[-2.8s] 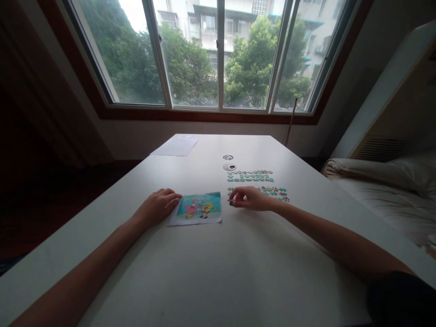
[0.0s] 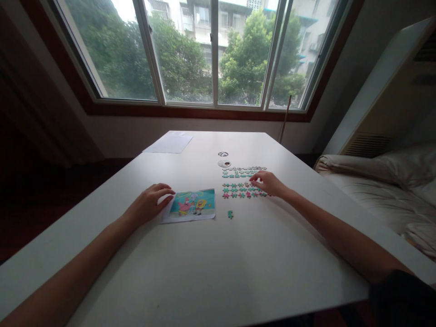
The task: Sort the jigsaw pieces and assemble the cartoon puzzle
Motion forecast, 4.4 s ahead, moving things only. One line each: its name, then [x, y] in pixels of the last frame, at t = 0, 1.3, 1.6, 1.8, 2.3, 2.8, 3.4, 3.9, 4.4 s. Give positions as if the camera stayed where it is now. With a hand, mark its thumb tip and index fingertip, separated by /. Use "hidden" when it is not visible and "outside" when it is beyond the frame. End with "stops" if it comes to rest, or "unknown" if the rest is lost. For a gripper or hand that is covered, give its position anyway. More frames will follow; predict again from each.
turquoise jigsaw piece: [251, 181] [266, 215] [266, 213] stops
green corner jigsaw piece: hidden hidden hidden hidden hidden hidden hidden [244, 169] [238, 198]
left hand: [174, 198]/[175, 196] [227, 232]/[233, 218] [227, 232]/[234, 218] [227, 233]/[234, 219] [227, 233]/[235, 219] [228, 233]/[235, 222] [222, 225]/[225, 227] stops
right hand: [252, 184]/[250, 184] [265, 211]/[261, 208] [270, 219]/[266, 213] [269, 216]/[268, 211] [270, 216]/[270, 211] [270, 216]/[270, 211] [252, 169]/[251, 170] [244, 170]/[244, 169] [237, 199]/[236, 196]

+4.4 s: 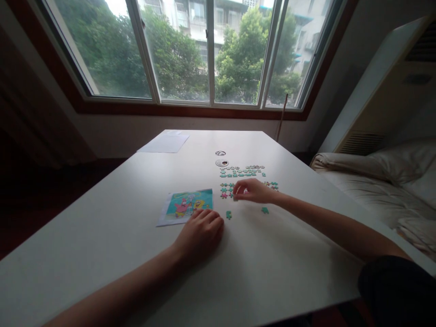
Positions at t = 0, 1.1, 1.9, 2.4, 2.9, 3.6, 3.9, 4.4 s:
green corner jigsaw piece: [236, 197] [233, 244] stops
green corner jigsaw piece: hidden [249, 166] [251, 197] [273, 236] [279, 240] stops
left hand: [221, 226]/[223, 229] [229, 254]/[236, 254] [229, 256]/[237, 254] [228, 255]/[239, 255] [229, 257]/[241, 256] [222, 236]/[229, 234] [227, 228]/[232, 224] [227, 227]/[233, 220]
right hand: [235, 199]/[234, 196] [250, 166]/[248, 164] [254, 199]/[250, 199] [279, 242]/[272, 233] [284, 245]/[282, 237] [277, 216]/[272, 210] [268, 208]/[264, 203] [268, 211]/[267, 208]

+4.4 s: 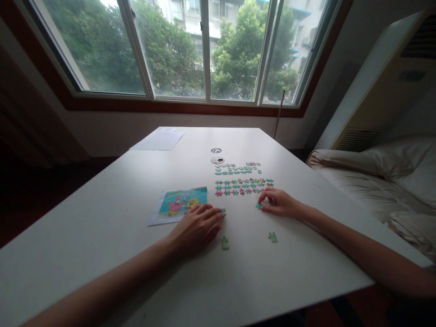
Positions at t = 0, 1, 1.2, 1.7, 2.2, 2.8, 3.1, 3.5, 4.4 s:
light green jigsaw piece: hidden hidden hidden [236, 168] [236, 169] [277, 202] stops
right hand: [261, 209]/[260, 205] [259, 190]/[258, 189] [250, 173]/[249, 173] [236, 169]/[235, 169] [236, 172]/[235, 168] [277, 199]/[278, 199] [284, 202]/[277, 195] [279, 206]/[277, 201] [280, 204]/[275, 198]

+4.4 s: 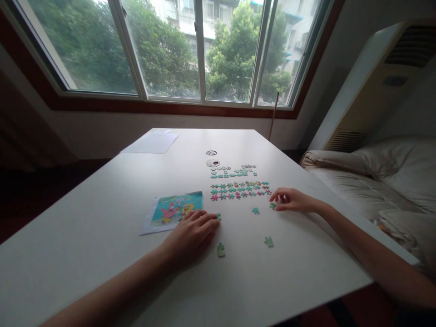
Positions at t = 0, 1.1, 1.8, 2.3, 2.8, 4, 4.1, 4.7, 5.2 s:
teal-green jigsaw piece: hidden [235, 169] [276, 218] [279, 221] [279, 222] [222, 215] stops
right hand: [276, 209]/[271, 202] [237, 169]/[234, 168] [278, 218]/[281, 219] [286, 229]/[278, 218] [282, 230]/[282, 221] [223, 214]/[221, 214] [222, 214]/[222, 213] [251, 214]/[250, 210] [255, 213]/[253, 208]

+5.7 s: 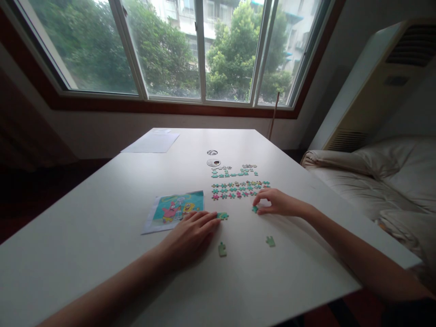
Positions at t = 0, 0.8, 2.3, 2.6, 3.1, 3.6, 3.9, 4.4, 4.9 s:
green edge jigsaw piece: hidden [244, 168] [276, 221] stops
mint green jigsaw piece: hidden hidden [226, 172] [226, 172] [225, 171] [245, 183] [280, 214] [281, 218] [281, 220]
left hand: [210, 232]/[223, 224] [209, 232]/[223, 224] [209, 232]/[222, 224] [209, 232]/[221, 225] [208, 232]/[221, 224] [203, 228]/[211, 214] [175, 221]/[174, 208] stops
right hand: [258, 213]/[254, 207] [245, 168]/[244, 168] [244, 177]/[242, 176] [226, 171]/[226, 170] [224, 174]/[226, 171] [246, 187]/[247, 184] [280, 217]/[280, 215] [285, 223]/[282, 218] [287, 229]/[279, 218]

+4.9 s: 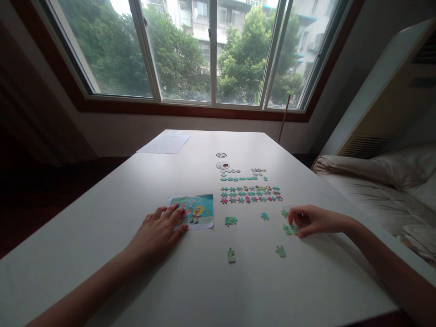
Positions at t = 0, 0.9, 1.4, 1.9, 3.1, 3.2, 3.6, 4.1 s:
mint green jigsaw piece: [294, 230] [297, 224] [297, 226] [302, 227] [303, 223] hidden hidden hidden
right hand: [300, 239]/[291, 227] [304, 234]/[293, 227] [302, 231]/[294, 229] [308, 237]/[296, 224] [294, 231]/[297, 230] [296, 233]/[291, 227] stops

